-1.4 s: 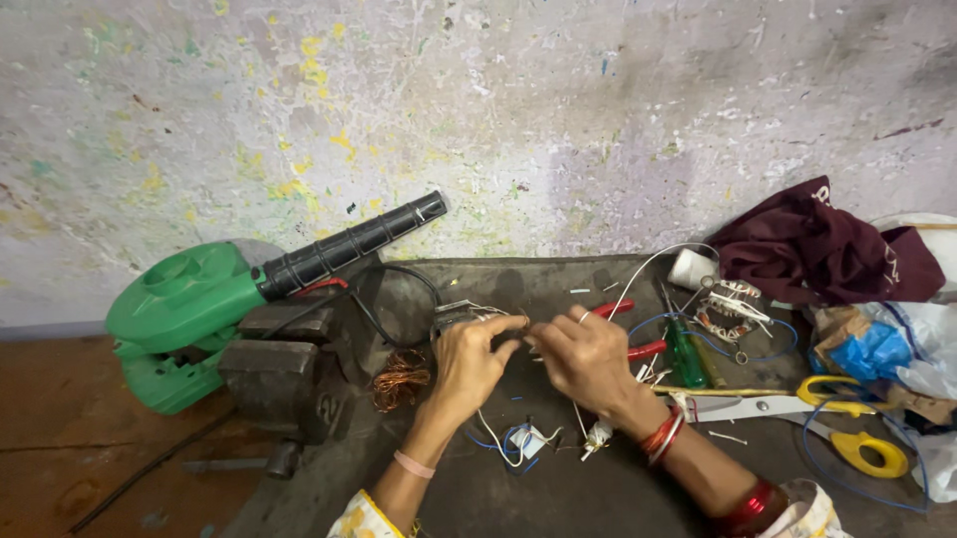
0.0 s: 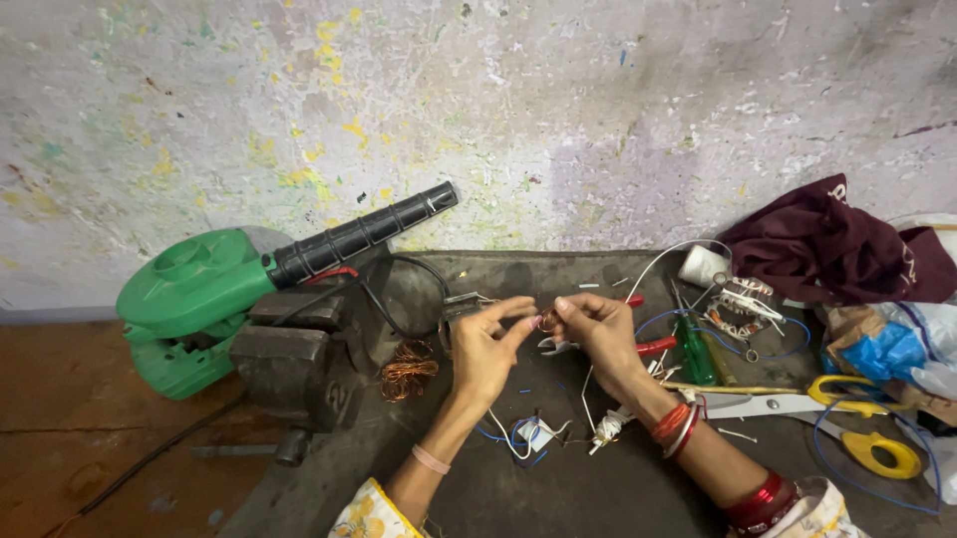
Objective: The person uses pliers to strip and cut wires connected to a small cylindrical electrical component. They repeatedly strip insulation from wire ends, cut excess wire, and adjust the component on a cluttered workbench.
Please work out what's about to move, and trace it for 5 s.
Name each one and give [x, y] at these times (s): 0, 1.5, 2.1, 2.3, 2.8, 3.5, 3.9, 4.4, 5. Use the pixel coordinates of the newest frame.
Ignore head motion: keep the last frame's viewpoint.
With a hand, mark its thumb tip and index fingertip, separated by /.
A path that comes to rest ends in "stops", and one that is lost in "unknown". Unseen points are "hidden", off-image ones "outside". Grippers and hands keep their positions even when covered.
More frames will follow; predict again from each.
long thin copper wire strand: hidden hidden hidden hidden hidden hidden hidden [593, 265] [615, 308]
left hand: [534, 319]/[529, 298] [533, 320]/[534, 310] [534, 325]/[534, 320] [531, 320]/[535, 318] [423, 300]/[422, 300] [391, 325]/[393, 325] [443, 295]/[425, 298] [580, 274]/[587, 280] [568, 362]/[576, 346]
right hand: [560, 303]/[552, 310] [545, 323]/[547, 293] [549, 325]/[549, 314] [542, 324]/[540, 320] [588, 287]/[581, 282] [628, 289]/[629, 282] [625, 326]/[643, 315] [601, 244]/[604, 268] [668, 212]/[655, 221]

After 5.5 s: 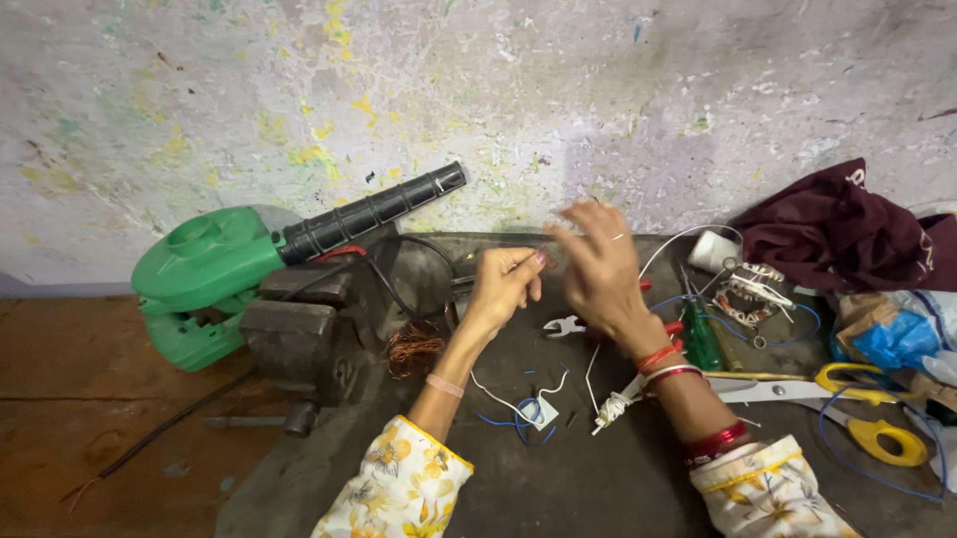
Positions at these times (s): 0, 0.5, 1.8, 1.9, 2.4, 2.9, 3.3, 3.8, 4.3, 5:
long thin copper wire strand: [550, 247] [567, 238] [517, 262] [524, 255] [545, 254] [527, 258] [516, 242] [541, 257] [530, 250] [510, 247]
left hand: [542, 256]/[550, 271] [517, 241]/[534, 264] [496, 226]/[497, 213] [505, 235]/[506, 226] [529, 249]/[540, 274] [486, 221]/[517, 209] [487, 226]/[493, 208] [514, 261]/[529, 267] [511, 241]/[528, 249] [494, 222]/[513, 225]
right hand: [572, 255]/[558, 223] [611, 220]/[609, 211] [531, 286]/[540, 281] [537, 274]/[549, 274] [560, 248]/[566, 257] [544, 278]/[545, 270] [545, 268]/[556, 267] [571, 242]/[581, 236] [559, 254]/[578, 263] [531, 283]/[536, 277]

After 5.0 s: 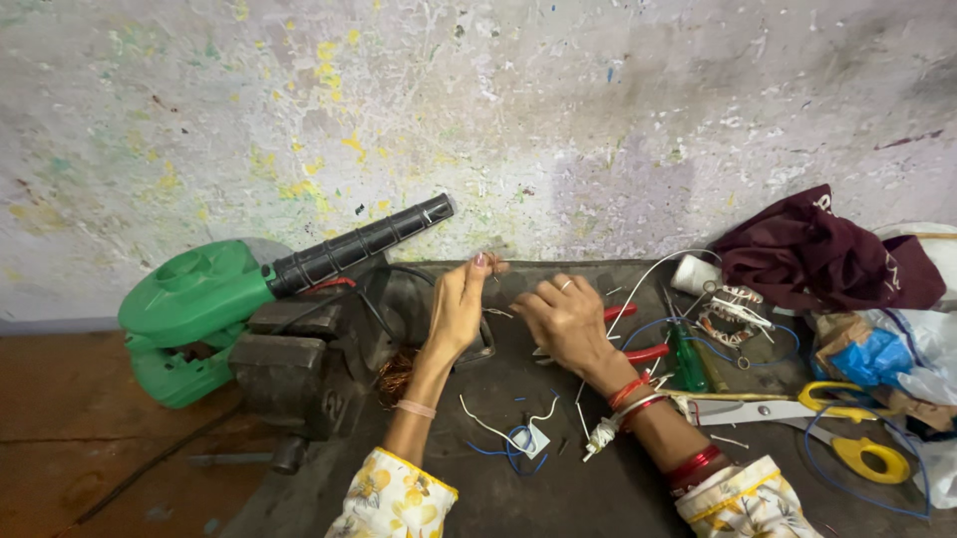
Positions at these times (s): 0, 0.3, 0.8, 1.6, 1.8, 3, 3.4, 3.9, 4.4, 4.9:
long thin copper wire strand: [498, 275] [510, 283] [529, 291] [534, 285] [518, 279] [522, 274] [525, 276] [515, 270] [520, 281] [517, 281]
left hand: [481, 252]/[500, 254] [502, 270]/[504, 284] [527, 318]/[528, 304] [526, 292]/[536, 302] [508, 273]/[526, 285] [519, 281]/[528, 279] [522, 284]/[531, 279] [502, 267]/[521, 271] [514, 275]/[525, 272] [514, 266]/[522, 259]
right hand: [519, 310]/[523, 304] [526, 297]/[537, 284] [541, 284]/[554, 277] [543, 280]/[546, 278] [531, 289]/[529, 287] [519, 303]/[525, 261] [521, 301]/[526, 262] [514, 302]/[530, 258] [519, 301]/[524, 288] [513, 306]/[520, 304]

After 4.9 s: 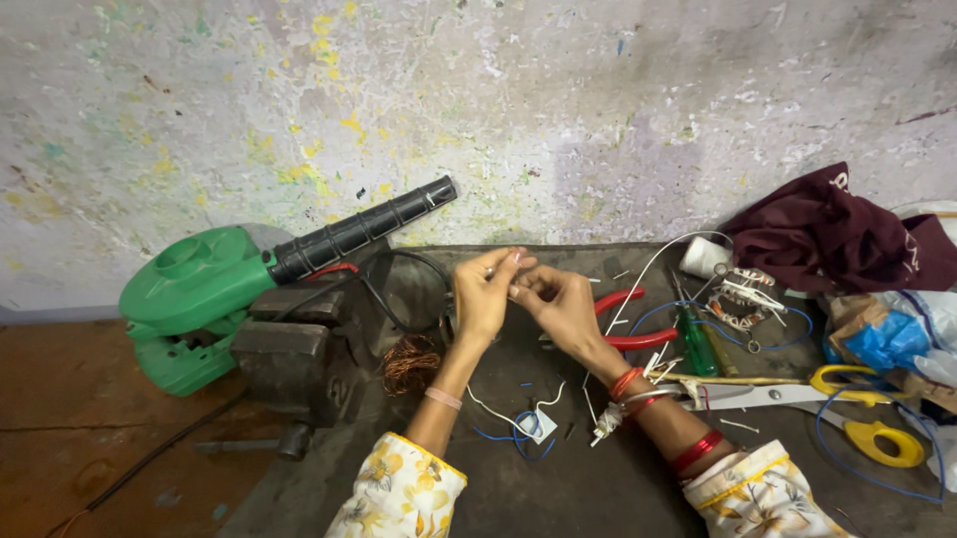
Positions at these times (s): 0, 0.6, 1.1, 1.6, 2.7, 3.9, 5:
left hand: [517, 251]/[525, 243] [512, 252]/[526, 260] [518, 247]/[543, 267] [517, 253]/[538, 277] [496, 252]/[491, 246] [522, 270]/[525, 277] [535, 273]/[531, 278]
right hand: [517, 292]/[523, 290] [518, 293]/[530, 255] [522, 290]/[533, 253] [528, 275]/[531, 268] [533, 270]/[532, 270] [539, 263]/[532, 260] [543, 265]/[536, 264]

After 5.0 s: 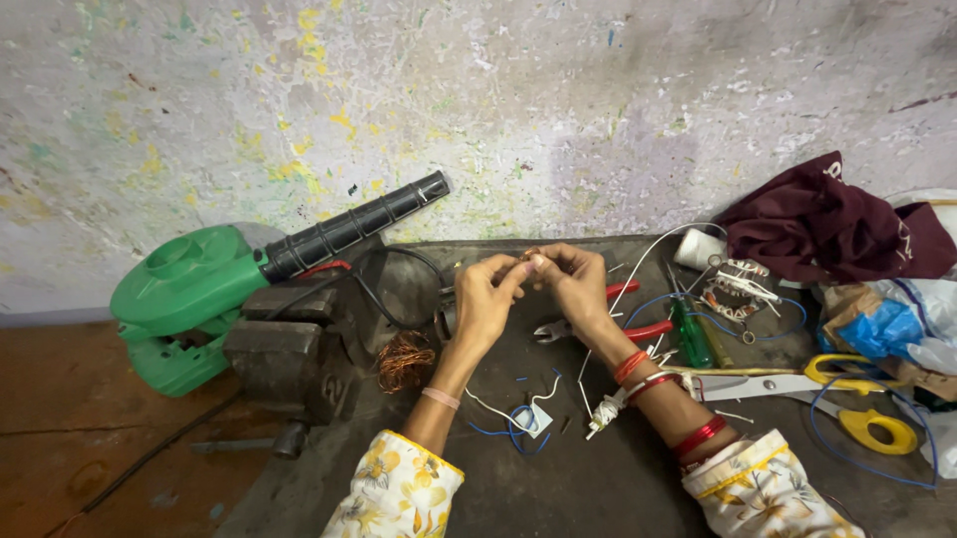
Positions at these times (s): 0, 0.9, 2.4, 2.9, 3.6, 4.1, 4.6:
left hand: [528, 267]/[524, 272] [516, 264]/[508, 276] [517, 264]/[504, 281] [518, 266]/[505, 281] [404, 324]/[409, 313] [473, 300]/[454, 279] [471, 289]/[457, 280]
right hand: [536, 258]/[528, 258] [517, 292]/[515, 250] [519, 288]/[534, 277] [515, 292]/[528, 265] [525, 285]/[535, 284] [522, 291]/[526, 284] [483, 328]/[486, 322]

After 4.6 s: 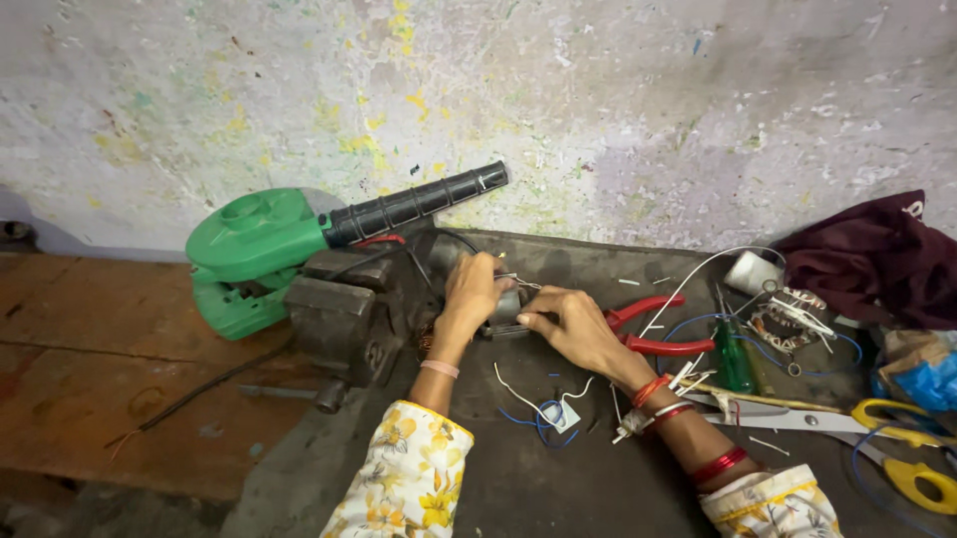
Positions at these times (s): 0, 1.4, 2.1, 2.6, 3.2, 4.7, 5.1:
grey cylindrical coil component in metal frame: [504, 305] [544, 294] [543, 291] [549, 293] [548, 296] [543, 287] [558, 271]
red-handled pliers: [625, 324] [625, 324] [625, 324] [625, 324] [622, 333] [636, 267] [628, 273]
left hand: [513, 283]/[501, 273] [527, 260]/[538, 247] [542, 276]/[534, 256] [537, 295]/[539, 257] [555, 281]/[540, 262] [524, 274]/[518, 275] [532, 272]/[530, 252]
right hand: [522, 320]/[526, 315] [566, 304]/[572, 298] [566, 305]/[573, 300] [594, 324]/[594, 295] [650, 364]/[615, 301] [629, 289]/[642, 287] [609, 273]/[609, 279]

